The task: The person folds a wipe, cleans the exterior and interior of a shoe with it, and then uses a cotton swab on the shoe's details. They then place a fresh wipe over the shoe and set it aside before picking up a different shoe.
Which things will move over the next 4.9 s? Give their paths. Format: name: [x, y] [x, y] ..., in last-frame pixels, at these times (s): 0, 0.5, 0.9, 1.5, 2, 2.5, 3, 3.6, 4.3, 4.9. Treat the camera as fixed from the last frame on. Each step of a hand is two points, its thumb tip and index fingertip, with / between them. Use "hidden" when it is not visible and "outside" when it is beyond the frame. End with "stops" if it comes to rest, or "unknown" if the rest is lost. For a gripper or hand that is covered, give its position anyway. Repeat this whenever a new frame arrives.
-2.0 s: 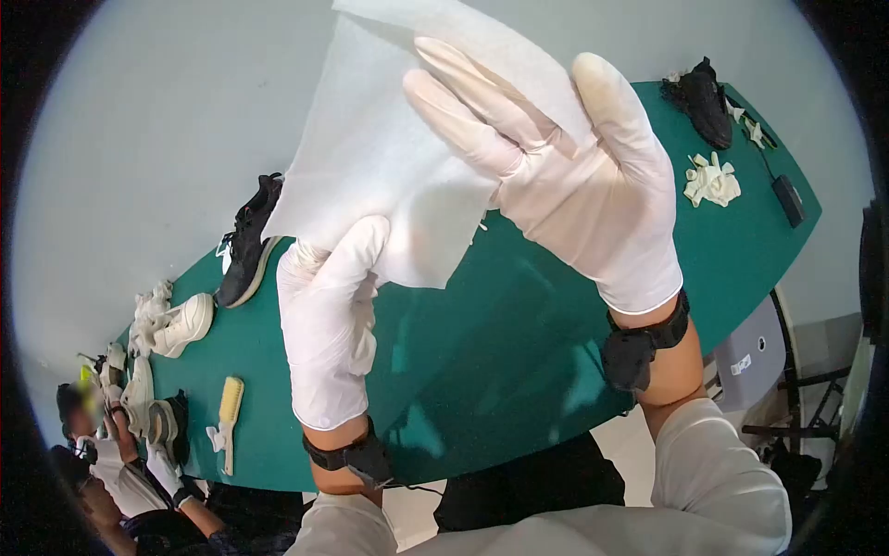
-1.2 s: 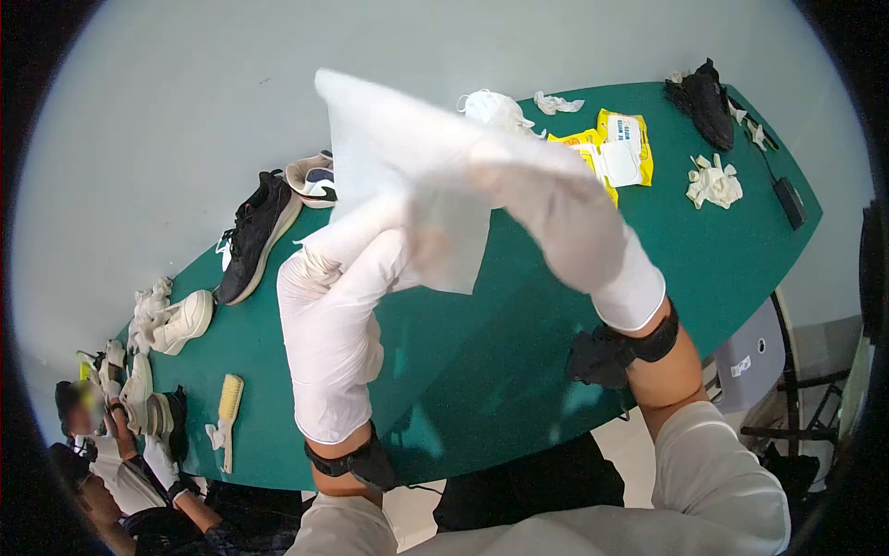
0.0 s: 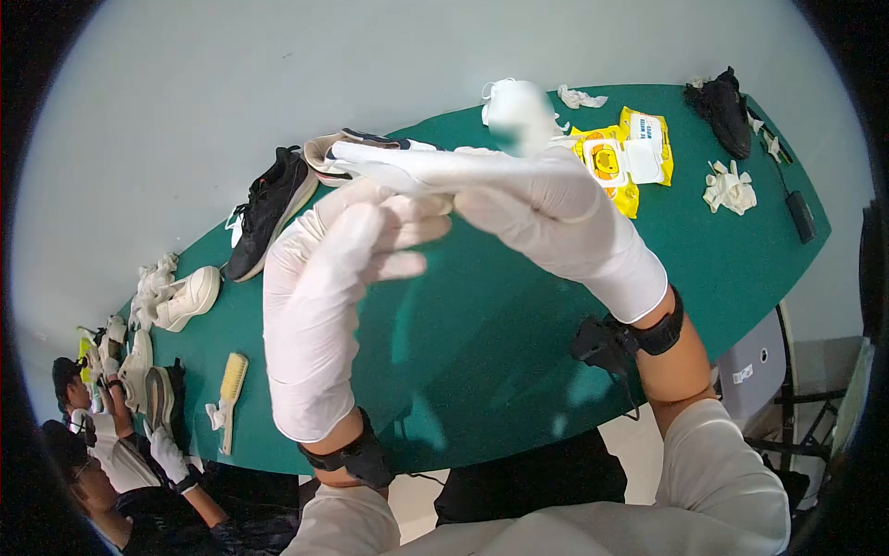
white wet wipe: [438, 171] [445, 186] [447, 193] [477, 194] [488, 188] [502, 205] [514, 180] [499, 239] [495, 301] [487, 309]
left hand: [369, 193]/[406, 172] [403, 198]/[394, 161] [366, 183]/[370, 176] [445, 227]/[440, 177] [452, 236]/[436, 189] [433, 260]/[429, 200] [453, 253]/[443, 203] [461, 258]/[446, 200] [502, 329]/[480, 188] [488, 322]/[484, 228]
right hand: [463, 207]/[413, 168] [497, 160]/[445, 148] [492, 190]/[447, 183] [520, 163]/[480, 164] [530, 170]/[497, 154] [564, 118]/[513, 133] [586, 107]/[518, 99] [537, 160]/[489, 188] [473, 240]/[448, 245] [443, 270]/[468, 313]

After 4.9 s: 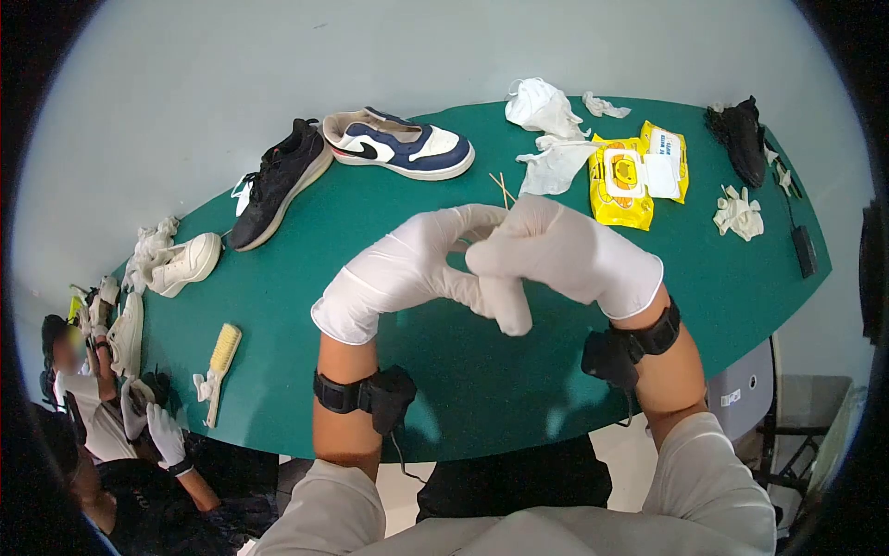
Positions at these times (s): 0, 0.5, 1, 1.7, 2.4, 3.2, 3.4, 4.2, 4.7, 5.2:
white wet wipe: [508, 302] [517, 242] [562, 179] [625, 144] [493, 261] [476, 277] [489, 286] [344, 345] [401, 270] [368, 211]
navy and white sneaker with red heel: [399, 145] [399, 145] [399, 145] [398, 146] [430, 327] [398, 343] [390, 332] [370, 274] [377, 303] [365, 302]
left hand: [507, 315]/[510, 221] [506, 251]/[498, 196] [390, 176]/[372, 149] [363, 142]/[352, 134] [402, 386]/[333, 333] [385, 416]/[309, 348] [356, 378]/[304, 318] [300, 330]/[301, 321] [321, 356]/[321, 348] [305, 353]/[321, 355]
right hand: [473, 257]/[492, 303] [500, 177]/[489, 214] [565, 119]/[548, 134] [633, 106]/[619, 111] [470, 231]/[492, 260] [466, 256]/[479, 265] [491, 251]/[479, 272] [353, 329]/[333, 337] [393, 267]/[384, 276] [394, 242]/[381, 214]

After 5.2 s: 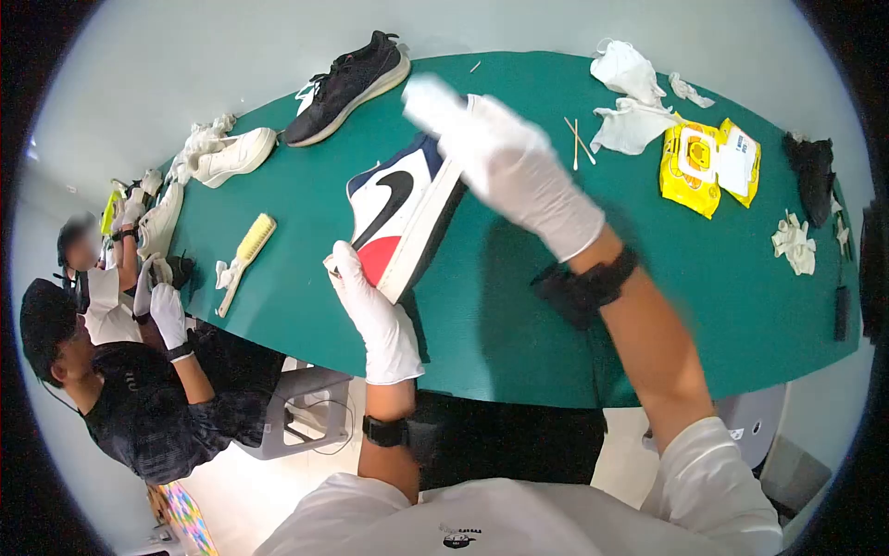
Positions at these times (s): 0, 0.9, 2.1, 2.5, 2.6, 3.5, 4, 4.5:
white wet wipe: [436, 108] [433, 120] [430, 144] [489, 112] [485, 106] [378, 229] [466, 123] [487, 141]
navy and white sneaker with red heel: [411, 206] [402, 206] [432, 243] [439, 211] [437, 209] [449, 179] [432, 224] [450, 222]
left hand: [335, 244]/[351, 251] [337, 254]/[348, 245] [401, 271]/[368, 241] [340, 250]/[344, 237] [334, 248]/[343, 236] [331, 237]/[346, 226] [345, 245]/[351, 234] [352, 248]/[357, 237]
right hand: [457, 145]/[449, 115] [446, 155]/[423, 120] [456, 152]/[440, 135] [517, 122]/[498, 108] [509, 129]/[495, 108] [392, 277]/[366, 231] [479, 155]/[458, 129] [496, 140]/[471, 133]

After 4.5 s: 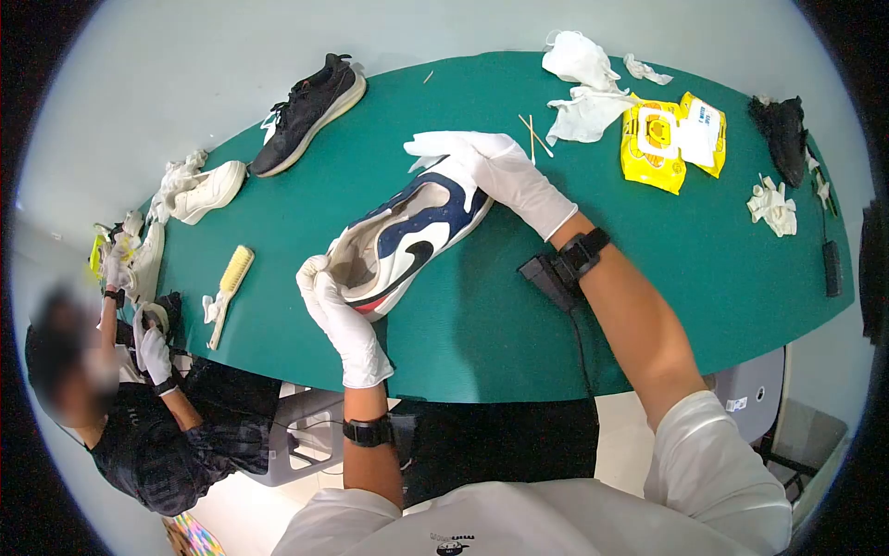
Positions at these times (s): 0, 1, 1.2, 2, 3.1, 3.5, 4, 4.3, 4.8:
white wet wipe: [438, 150] [350, 209] [442, 108] [461, 147] [449, 148] [498, 173] [492, 161] [461, 112] [502, 184]
right hand: [445, 148]/[422, 145] [374, 190]/[349, 196] [461, 99]/[441, 112] [464, 155]/[455, 148] [493, 71]/[462, 89] [478, 134]/[490, 153] [478, 144]/[485, 145] [472, 119]/[452, 116] [490, 182]/[506, 180]

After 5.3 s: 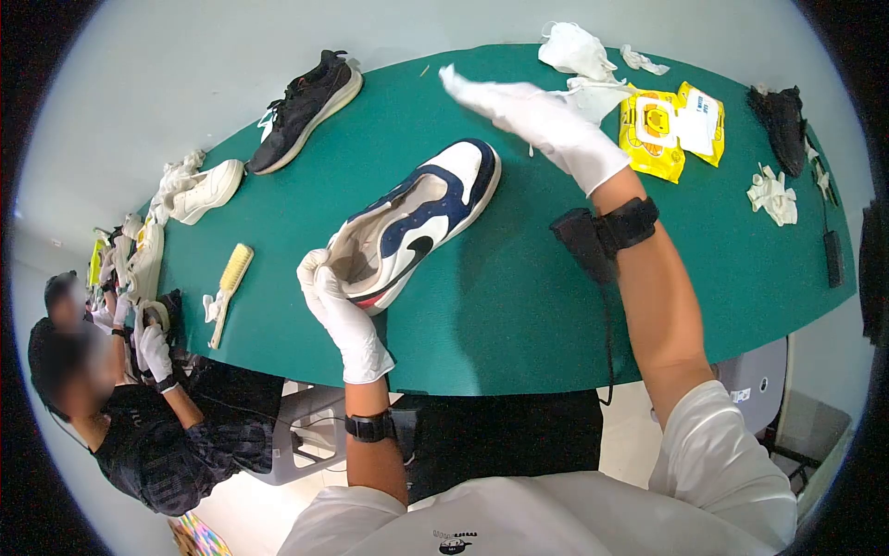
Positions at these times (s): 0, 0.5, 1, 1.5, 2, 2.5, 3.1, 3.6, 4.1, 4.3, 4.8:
white wet wipe: [469, 92] [469, 145] [474, 143] [466, 151] [466, 152] [468, 159] [509, 170] [511, 142] [509, 108] [505, 112] [493, 131]
right hand: [461, 99]/[457, 102] [479, 151]/[480, 149] [485, 158]/[485, 147] [482, 165]/[483, 153] [490, 154]/[479, 148] [489, 162]/[489, 154] [480, 167]/[499, 163] [490, 114]/[503, 119] [498, 99]/[515, 97] [490, 103]/[505, 109] [487, 114]/[495, 126]

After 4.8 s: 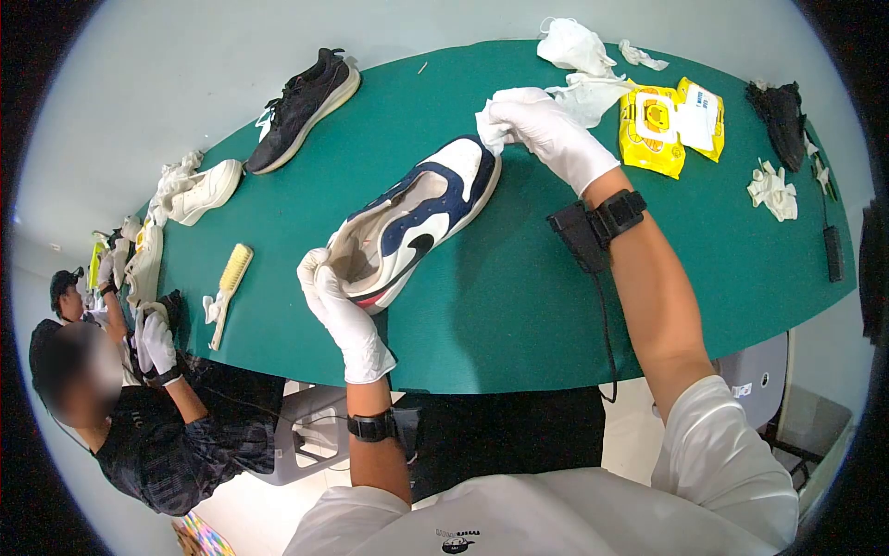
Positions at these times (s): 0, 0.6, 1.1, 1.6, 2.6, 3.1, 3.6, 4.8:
white wet wipe: [493, 128] [512, 110] [515, 110] [492, 121] [488, 136] [475, 129] [484, 142] [469, 83]
navy and white sneaker with red heel: [414, 222] [414, 222] [414, 223] [415, 223] [415, 221] [414, 221] [389, 241] [418, 176]
left hand: [323, 264]/[326, 251] [324, 263]/[326, 252] [325, 263]/[326, 253] [324, 264]/[326, 252] [328, 263]/[329, 251] [332, 263]/[329, 251] [291, 200]/[297, 213] [373, 147]/[400, 139]
right hand: [486, 110]/[495, 123] [504, 87]/[522, 90] [504, 87]/[524, 93] [484, 95]/[484, 108] [483, 137]/[484, 140] [475, 140]/[475, 138] [481, 156]/[484, 157] [467, 83]/[467, 80]

